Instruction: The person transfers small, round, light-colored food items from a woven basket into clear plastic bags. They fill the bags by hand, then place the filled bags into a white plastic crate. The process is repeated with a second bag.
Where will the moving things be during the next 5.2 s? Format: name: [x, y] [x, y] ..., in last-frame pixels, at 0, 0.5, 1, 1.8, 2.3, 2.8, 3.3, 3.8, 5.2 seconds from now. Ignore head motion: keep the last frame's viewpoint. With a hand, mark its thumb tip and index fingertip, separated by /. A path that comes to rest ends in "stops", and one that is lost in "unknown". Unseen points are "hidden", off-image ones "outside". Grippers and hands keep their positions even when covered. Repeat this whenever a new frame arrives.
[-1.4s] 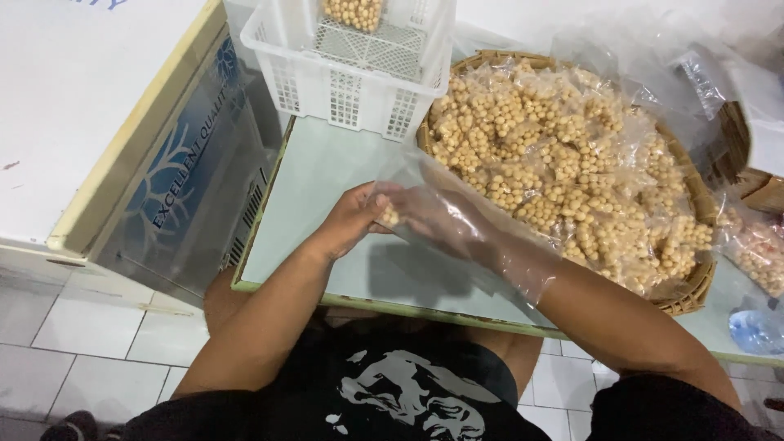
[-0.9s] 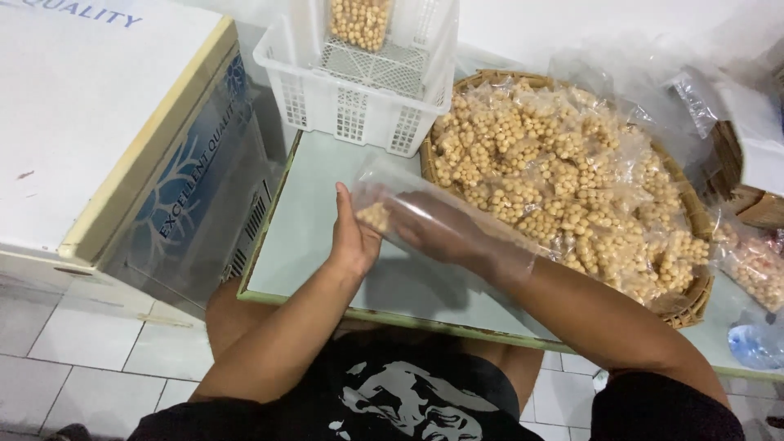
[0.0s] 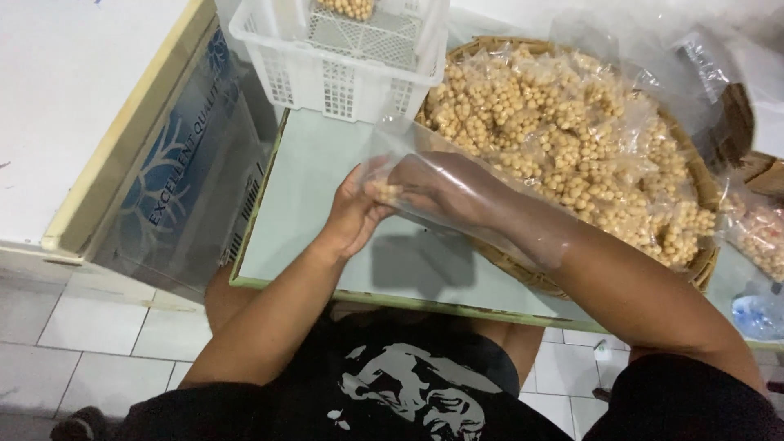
long clear plastic bag: [466, 196] [441, 195] [433, 197] [413, 177] [409, 184] [406, 179] [429, 199] stops
small packet of round snacks: [386, 192] [371, 190] [363, 195] [351, 178] [346, 181] [345, 181] [366, 192] hidden hidden
small packet of round snacks: hidden hidden hidden hidden [534, 130] [519, 228] [426, 206] [364, 182] [363, 182]
left hand: [376, 179]/[382, 157] [329, 157]/[378, 164] [336, 167]/[373, 168] [304, 156]/[344, 156] [298, 159]/[340, 160] [299, 159]/[339, 160] [322, 164]/[366, 164] [321, 159]/[376, 160] [333, 155]/[388, 158]
right hand: [400, 206]/[390, 182] [372, 203]/[353, 188] [362, 207]/[334, 200] [529, 168]/[521, 153] [550, 143]/[551, 122] [534, 220]/[532, 211] [434, 194]/[412, 189] [383, 204]/[372, 160] [376, 198]/[365, 158]

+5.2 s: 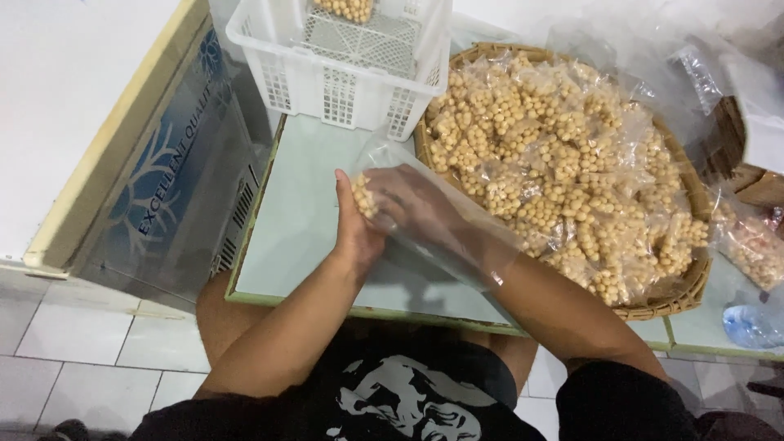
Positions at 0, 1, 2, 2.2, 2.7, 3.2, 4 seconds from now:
long clear plastic bag: [431, 213] [415, 206] [413, 214] [420, 208] [426, 209] [429, 213] [462, 209]
small packet of round snacks: [364, 195] [348, 186] [357, 187] [353, 186] hidden hidden hidden
small packet of round snacks: hidden hidden [454, 241] [406, 209] [361, 182] [361, 184] [390, 186]
left hand: [334, 167]/[388, 169] [304, 168]/[353, 160] [310, 171]/[361, 161] [309, 170]/[366, 160] [316, 163]/[367, 158] [325, 162]/[376, 160] [367, 175]/[388, 170]
right hand: [377, 210]/[366, 170] [501, 227]/[495, 191] [467, 233]/[454, 199] [417, 207]/[409, 185] [381, 203]/[375, 162] [378, 210]/[369, 160] [393, 173]/[384, 145]

